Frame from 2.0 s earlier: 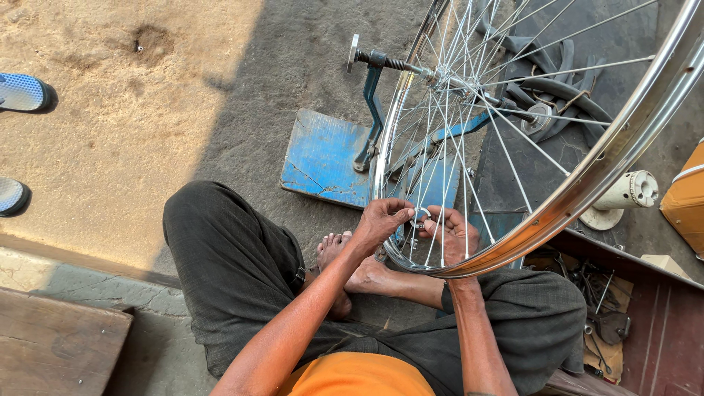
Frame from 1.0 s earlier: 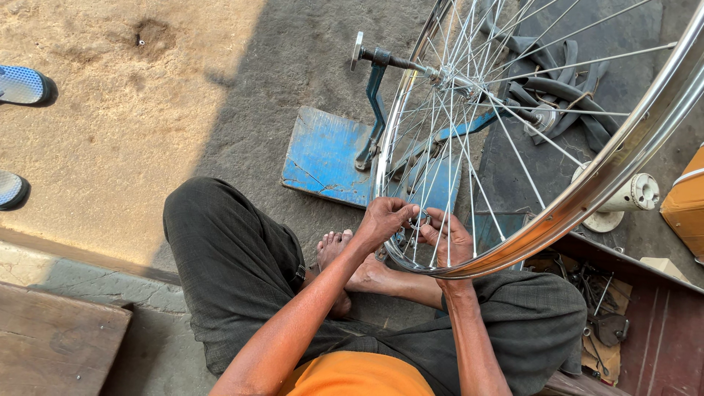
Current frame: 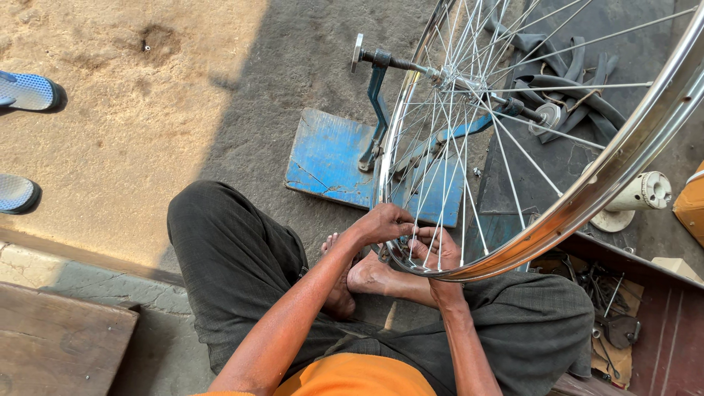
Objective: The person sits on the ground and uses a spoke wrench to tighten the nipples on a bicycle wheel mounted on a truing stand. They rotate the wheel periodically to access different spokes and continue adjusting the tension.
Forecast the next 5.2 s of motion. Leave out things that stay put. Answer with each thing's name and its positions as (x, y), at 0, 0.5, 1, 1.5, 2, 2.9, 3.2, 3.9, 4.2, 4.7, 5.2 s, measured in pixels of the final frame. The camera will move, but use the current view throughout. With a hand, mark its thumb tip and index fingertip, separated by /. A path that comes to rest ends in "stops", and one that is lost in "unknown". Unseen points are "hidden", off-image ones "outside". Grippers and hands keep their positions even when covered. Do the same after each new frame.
chrome spoked bicycle wheel: (461, 82) (461, 81) (454, 79) (472, 96) (450, 90) (411, 123) (419, 122) (460, 90) stops
ring-shaped metal spoke wrench: (415, 233) (405, 243) (309, 219) (309, 219) hidden hidden (432, 274) (414, 235) (411, 231) (411, 231) (401, 242)
left hand: (413, 229)/(412, 224) (406, 243)/(406, 239) (416, 208)/(407, 199) (418, 213)/(416, 189) (425, 191)/(414, 181) (394, 209)/(386, 184) (396, 215)/(385, 202) (416, 205)/(415, 203) (412, 206)/(417, 203) (411, 229)/(419, 206) (394, 241)/(410, 231)
right hand: (410, 240)/(413, 231) (408, 248)/(410, 238) (404, 274)/(399, 274) (311, 254)/(315, 228) (303, 227)/(311, 223) (368, 308)/(375, 305) (429, 279)/(433, 284) (424, 232)/(415, 226) (423, 233)/(416, 223) (418, 231)/(419, 220) (406, 251)/(407, 245)

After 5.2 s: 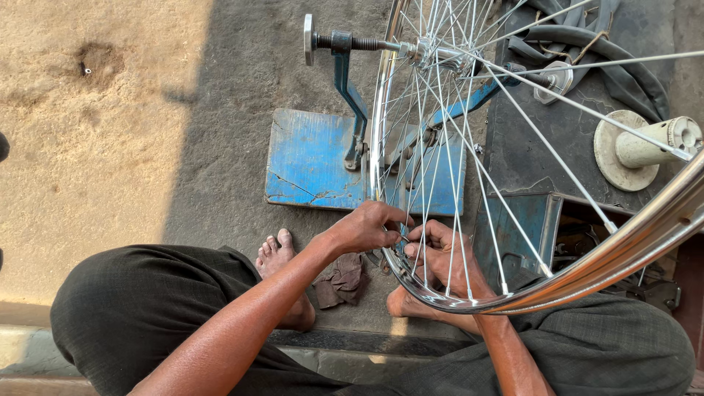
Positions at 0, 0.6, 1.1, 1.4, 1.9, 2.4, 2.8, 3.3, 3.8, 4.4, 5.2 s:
ring-shaped metal spoke wrench: (403, 241) (406, 244) (405, 244) (409, 235) (409, 234) (411, 240) (412, 242) (407, 253) (406, 250) (411, 247) (414, 262)
left hand: (394, 240)/(410, 225) (406, 248)/(400, 244) (413, 235)/(409, 230) (408, 223)/(397, 235) (413, 218)/(404, 231) (420, 223)/(408, 232) (424, 226)/(414, 226) (415, 246)/(410, 231) (405, 251)/(403, 247) (413, 264)/(422, 242) (421, 241)/(423, 259)
right hand: (409, 249)/(409, 242) (409, 252)/(409, 242) (413, 245)/(410, 231) (424, 237)/(418, 222) (428, 232)/(423, 224) (431, 233)/(420, 217) (427, 240)/(422, 214) (418, 255)/(415, 240) (412, 259)/(411, 245) (438, 237)/(429, 230) (426, 254)/(420, 242)

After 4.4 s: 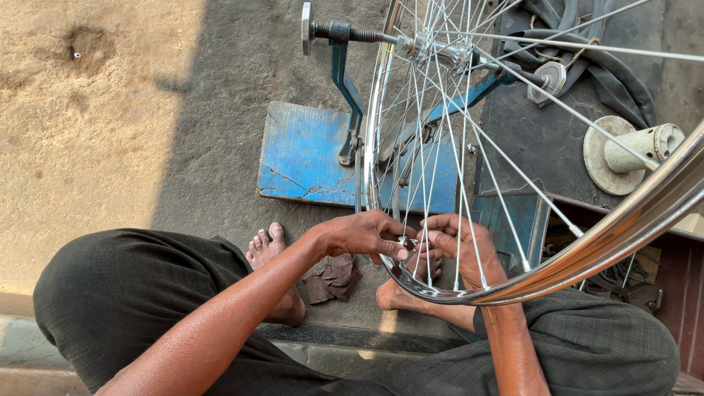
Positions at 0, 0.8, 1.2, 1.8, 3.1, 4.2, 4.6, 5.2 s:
ring-shaped metal spoke wrench: (404, 243) (406, 258) (403, 246) (417, 227) (410, 225) (414, 250) (407, 252) (404, 244)
left hand: (406, 259)/(415, 239) (414, 236)/(415, 255) (413, 224)/(405, 242) (406, 203)/(405, 217) (403, 222)/(416, 213) (411, 214)/(420, 206) (412, 216)/(423, 210) (410, 224)/(417, 212)
right hand: (430, 233)/(422, 226) (419, 249)/(413, 238) (413, 239)/(408, 227) (433, 222)/(427, 213) (429, 227)/(428, 215) (435, 235)/(425, 227) (420, 243)/(412, 235) (402, 248)/(406, 237)

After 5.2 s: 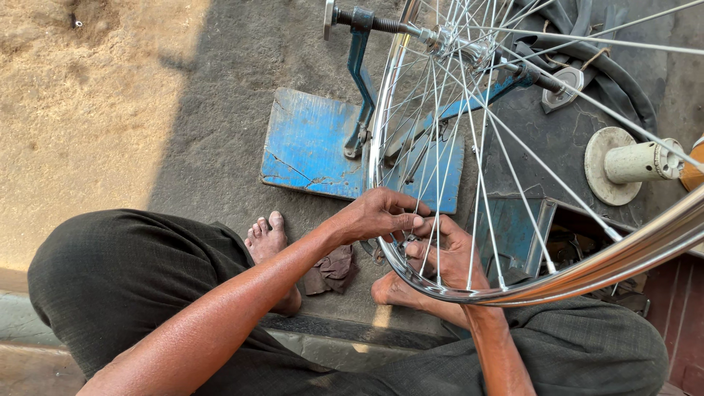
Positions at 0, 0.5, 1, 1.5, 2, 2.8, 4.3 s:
ring-shaped metal spoke wrench: (411, 242) (413, 241) (394, 226) (396, 241) (410, 260) (396, 242) (425, 234)
left hand: (419, 222)/(426, 211) (411, 250)/(421, 233) (392, 234)/(402, 222) (393, 250)/(406, 234) (405, 267)/(419, 254) (393, 255)/(403, 240) (409, 204)/(397, 170)
right hand: (410, 245)/(414, 235) (427, 241)/(423, 230) (436, 229)/(430, 220) (449, 227)/(443, 218) (461, 224)/(452, 214) (418, 239)/(411, 232) (430, 236)/(428, 225)

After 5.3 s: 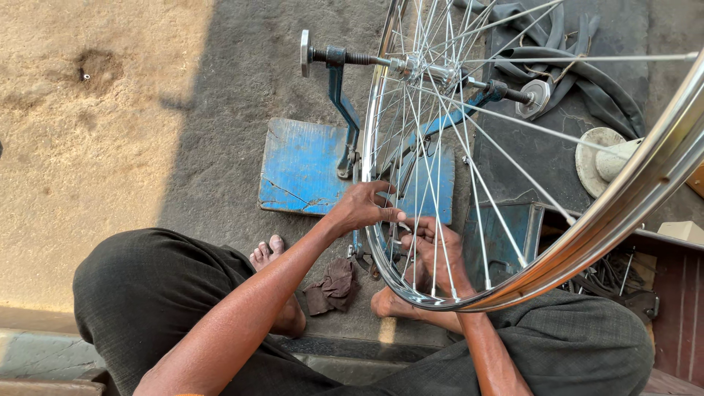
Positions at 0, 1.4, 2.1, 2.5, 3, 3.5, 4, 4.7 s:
ring-shaped metal spoke wrench: (405, 227) (392, 243) (401, 234) (396, 235) (395, 243) (392, 241) (399, 233) (398, 236)
left hand: (403, 219)/(391, 188) (405, 216)/(390, 192) (404, 216)/(389, 193) (401, 210)/(384, 188) (403, 214)/(384, 195) (399, 211)/(386, 182) (400, 212)/(387, 184) (416, 213)/(397, 209)
right hand: (407, 236)/(407, 222) (395, 244)/(392, 228) (405, 243)/(408, 234) (401, 240)/(402, 227) (392, 249)/(398, 239) (393, 247)/(393, 228) (409, 239)/(409, 225) (406, 240)/(403, 228)

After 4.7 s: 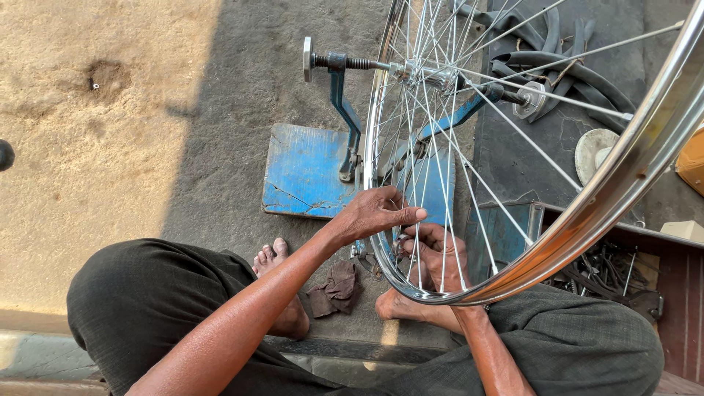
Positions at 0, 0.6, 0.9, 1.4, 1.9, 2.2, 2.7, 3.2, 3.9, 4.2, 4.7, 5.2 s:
chrome spoked bicycle wheel: (430, 76) (432, 73) (430, 76) (430, 77) (429, 78) (432, 80) (423, 75) (434, 79) (432, 84) (426, 92) (426, 92) (431, 96)
ring-shaped metal spoke wrench: (400, 241) (393, 250) (391, 252) (391, 248) (393, 263) (399, 249) (490, 230) hidden hidden hidden (523, 192) (516, 178)
left hand: (417, 218)/(399, 214) (417, 216)/(402, 211) (416, 217)/(400, 211) (415, 216)/(398, 205) (416, 215)/(397, 205) (415, 216)/(398, 201) (398, 207)/(383, 200) (361, 222)/(358, 231) (349, 217)/(357, 237) (332, 203)/(337, 222) (401, 165)/(393, 136) (604, 358)/(460, 225)
right hand: (408, 244)/(406, 233) (394, 255)/(397, 243) (395, 251)/(393, 239) (396, 253)/(396, 240) (403, 271)/(401, 260) (408, 252)/(405, 237) (512, 217)/(499, 212) (669, 153)/(633, 177) (400, 330)/(401, 322) (450, 292)/(453, 283) (524, 191)/(517, 188) (502, 185)/(495, 184)

